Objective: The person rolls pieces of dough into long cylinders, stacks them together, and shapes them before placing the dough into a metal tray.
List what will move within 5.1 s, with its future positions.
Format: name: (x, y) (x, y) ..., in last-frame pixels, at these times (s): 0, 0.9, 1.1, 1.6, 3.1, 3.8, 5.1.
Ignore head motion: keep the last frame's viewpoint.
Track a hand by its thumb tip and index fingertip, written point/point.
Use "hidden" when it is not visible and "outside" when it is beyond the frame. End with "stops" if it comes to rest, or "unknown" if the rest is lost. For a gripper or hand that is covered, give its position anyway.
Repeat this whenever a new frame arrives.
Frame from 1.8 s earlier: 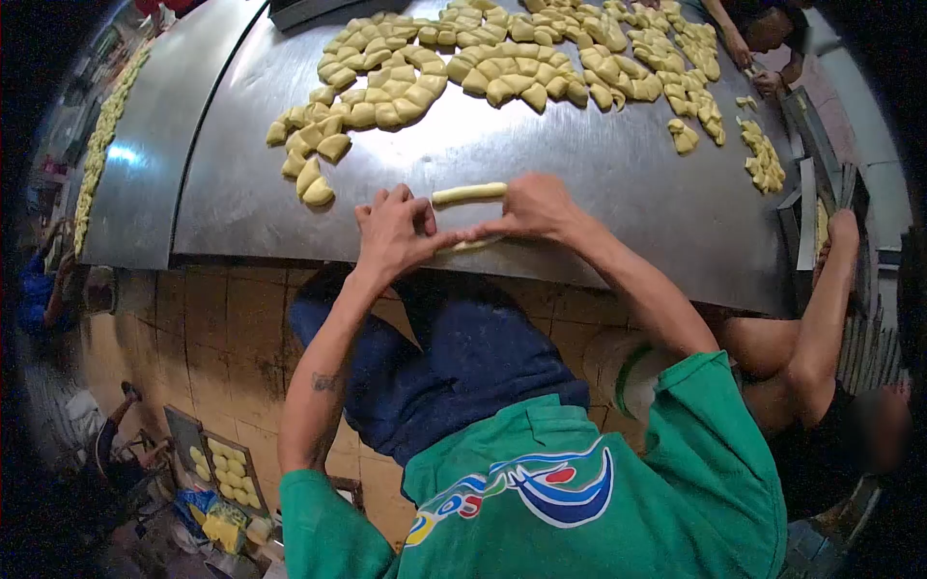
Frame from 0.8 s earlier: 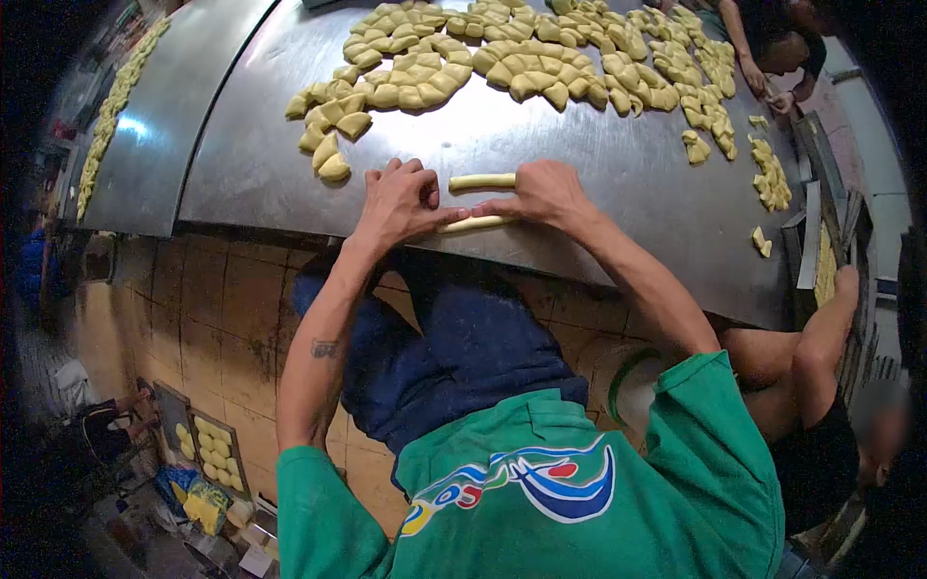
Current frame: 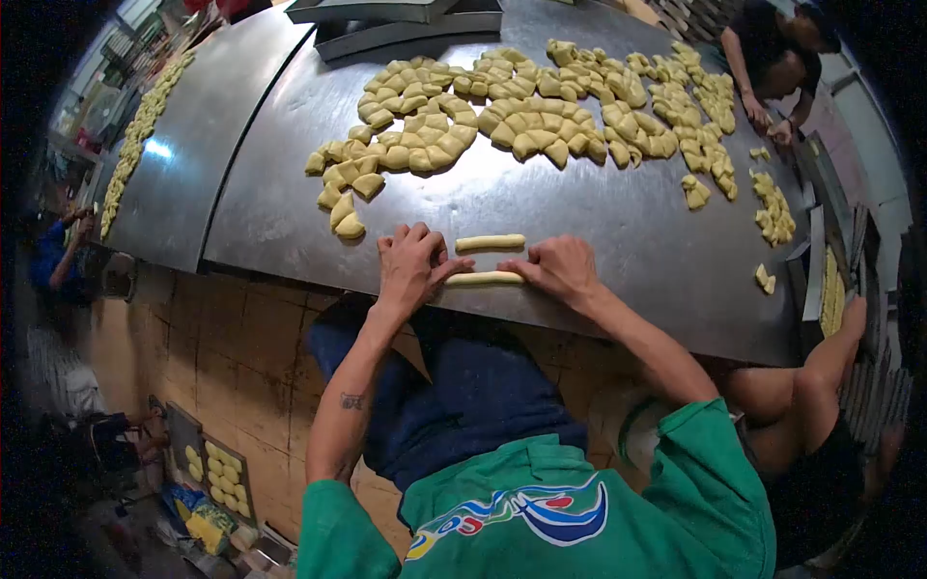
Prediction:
yellow dough roll: (484, 278) (490, 230) (489, 230) (495, 233) (487, 233) stops
yellow dough roll: hidden hidden hidden hidden hidden (458, 252) (487, 295)
left hand: (469, 264)/(439, 261) (456, 235)/(458, 226) (456, 235)/(460, 226) (476, 255)/(476, 233) (452, 233)/(446, 227) (449, 258)/(444, 242) (477, 284)/(475, 278)
right hand: (502, 267)/(540, 268) (526, 225)/(525, 219) (524, 228)/(522, 222) (515, 252)/(515, 226) (635, 137)/(638, 132) (473, 269)/(467, 259) (485, 286)/(484, 287)

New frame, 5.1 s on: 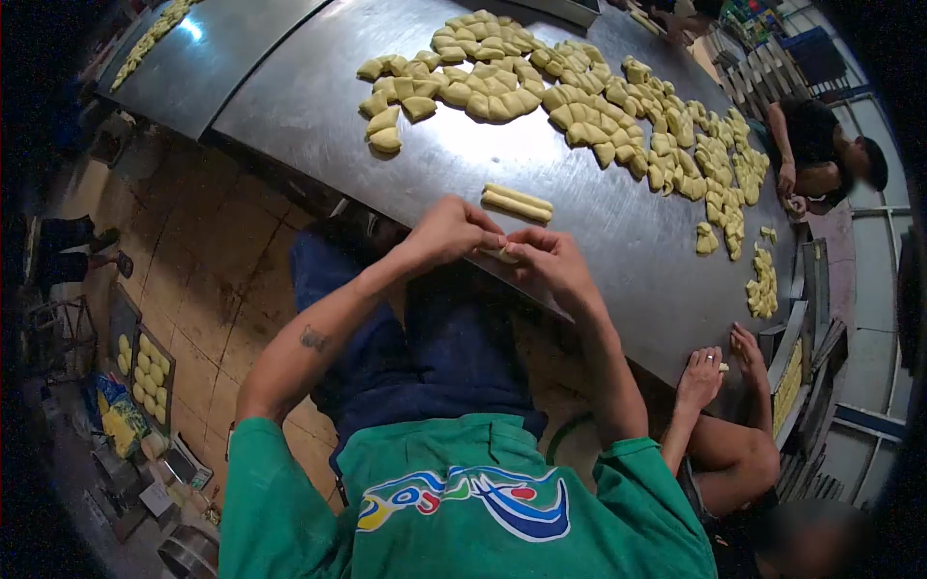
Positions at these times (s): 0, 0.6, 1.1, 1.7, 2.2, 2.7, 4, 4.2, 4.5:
left hand: (500, 239)/(497, 234) (486, 237)/(469, 230) (484, 246)/(467, 230) (483, 237)/(469, 222) (491, 226)/(464, 213) (486, 239)/(466, 221) (488, 242)/(461, 215) stops
right hand: (509, 243)/(505, 245) (515, 248)/(524, 261) (511, 258)/(543, 270) (513, 254)/(550, 271) (510, 233)/(542, 241) (508, 254)/(548, 269) (517, 253)/(557, 266) (514, 238)/(554, 244) (508, 233)/(548, 232)

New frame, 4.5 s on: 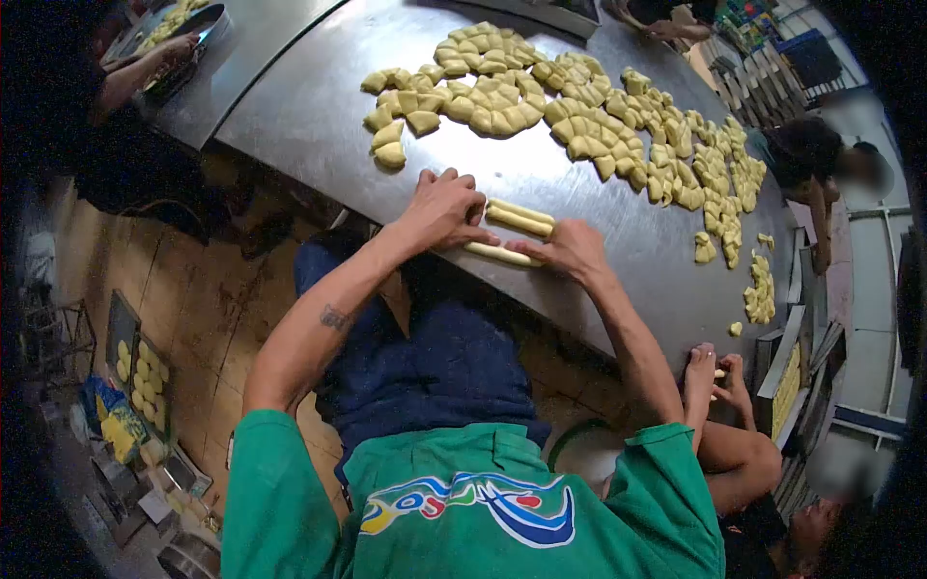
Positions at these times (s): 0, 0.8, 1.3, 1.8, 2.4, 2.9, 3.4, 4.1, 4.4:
yellow dough roll: (519, 223) (519, 223) (519, 223) (519, 223) (517, 221) (538, 255) (711, 302) hidden hidden
yellow dough roll: (521, 213) (521, 213) (521, 213) (521, 213) (521, 211) (540, 243) (710, 291) hidden hidden
yellow dough roll: (500, 253) (507, 249) (521, 198) (519, 203) (523, 203) (540, 233) (712, 281) hidden hidden
left hand: (495, 245)/(466, 223) (486, 243)/(480, 231) (500, 187)/(502, 179) (498, 196)/(501, 185) (508, 229)/(514, 189) (536, 252)/(526, 245) (513, 246)/(514, 246) (510, 252)/(507, 250) (511, 252)/(507, 251)
right hand: (511, 248)/(550, 246) (550, 258)/(553, 254) (564, 208)/(562, 199) (555, 214)/(555, 206) (523, 238)/(535, 202) (568, 246)/(565, 229) (726, 285)/(723, 279) (650, 195)/(654, 191) (658, 182)/(660, 184)

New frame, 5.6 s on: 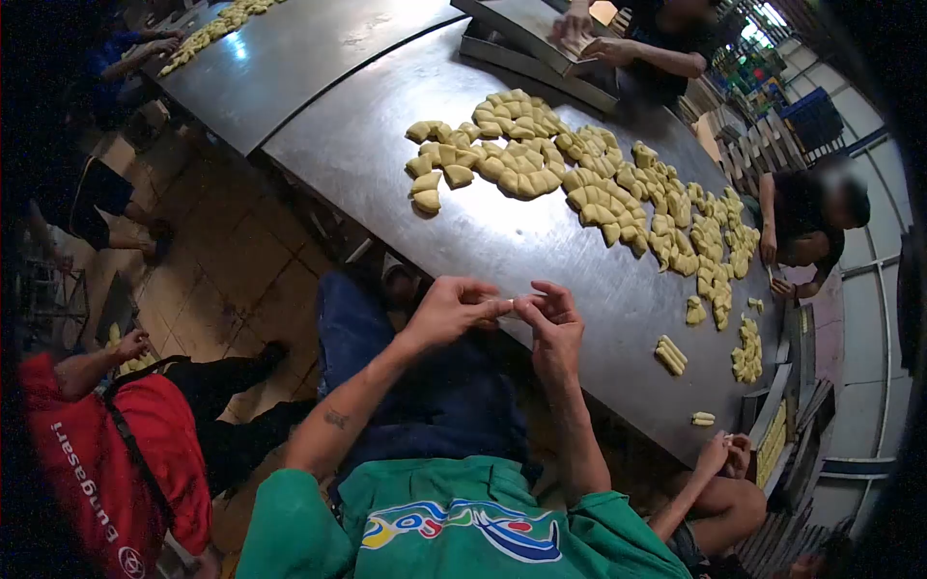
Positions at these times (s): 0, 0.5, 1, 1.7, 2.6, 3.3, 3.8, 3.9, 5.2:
yellow dough roll: (510, 304) (536, 315) (510, 310) (515, 308) (511, 309) (519, 307) (515, 304) (516, 303) (517, 295)
left hand: (505, 304)/(506, 300) (536, 301)/(535, 302) (510, 301)/(503, 293) (503, 306)/(481, 287) (511, 298)/(485, 279) (513, 297)/(488, 281) (511, 294)/(485, 277) (509, 295)/(484, 277) (514, 275)/(491, 261)
right hand: (525, 299)/(531, 286) (547, 303)/(538, 309) (522, 293)/(530, 304) (530, 317)/(550, 327) (515, 303)/(557, 318) (530, 302)/(556, 313) (520, 306)/(558, 316) (533, 302)/(565, 323) (535, 289)/(557, 306)

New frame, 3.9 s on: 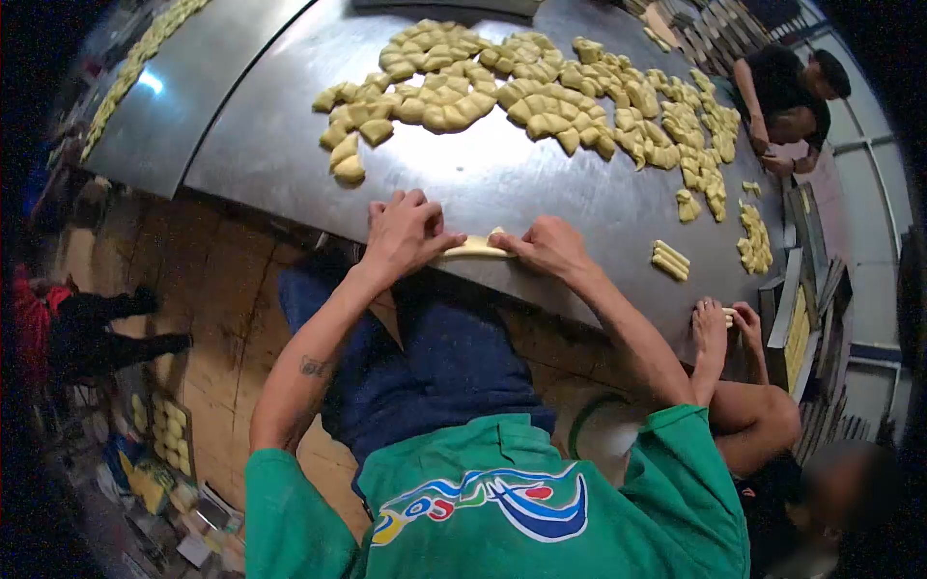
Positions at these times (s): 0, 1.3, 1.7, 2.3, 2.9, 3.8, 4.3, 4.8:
yellow dough roll: (477, 248) (475, 237) (475, 237) (487, 213) stops
yellow dough roll: hidden hidden hidden hidden (613, 174) (469, 272) stops
left hand: (463, 242)/(431, 231) (462, 218)/(434, 211) (460, 244)/(457, 229) (459, 221)/(457, 196) (468, 218)/(451, 185) (453, 280)/(460, 254) (457, 292)/(455, 264) (453, 281)/(455, 265)
right hand: (494, 241)/(539, 254) (491, 228)/(525, 237) (506, 245)/(506, 232) (520, 230)/(528, 214) (624, 170)/(617, 169) (484, 261)/(475, 260) (475, 289)/(470, 265) (480, 292)/(479, 259)

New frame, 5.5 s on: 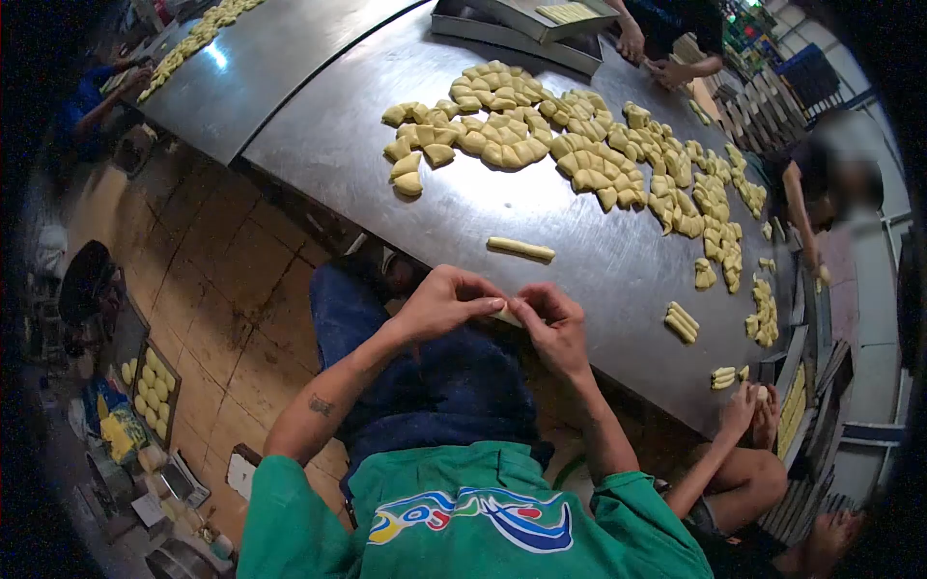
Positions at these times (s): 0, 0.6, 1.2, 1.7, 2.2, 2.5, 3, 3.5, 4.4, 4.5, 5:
yellow dough roll: (505, 311) (496, 288) (500, 287) (497, 287) (501, 280) (499, 286) (500, 285) (500, 283) (499, 278) stops
left hand: (498, 301)/(503, 299) (491, 278)/(471, 265) (484, 285)/(465, 264) (490, 278)/(468, 261) (489, 289)/(462, 263) (492, 284)/(476, 255) (497, 271)/(472, 250) (495, 279)/(468, 253) (489, 269)/(459, 250) (489, 268)/(460, 249) (495, 252)/(468, 239)
right hand: (517, 304)/(517, 296) (514, 282)/(529, 290) (515, 293)/(543, 308) (513, 287)/(548, 304) (507, 298)/(542, 296) (502, 290)/(545, 299) (505, 276)/(546, 281) (505, 280)/(550, 277) (506, 275)/(554, 278) (506, 268)/(555, 277) (518, 272)/(550, 285)

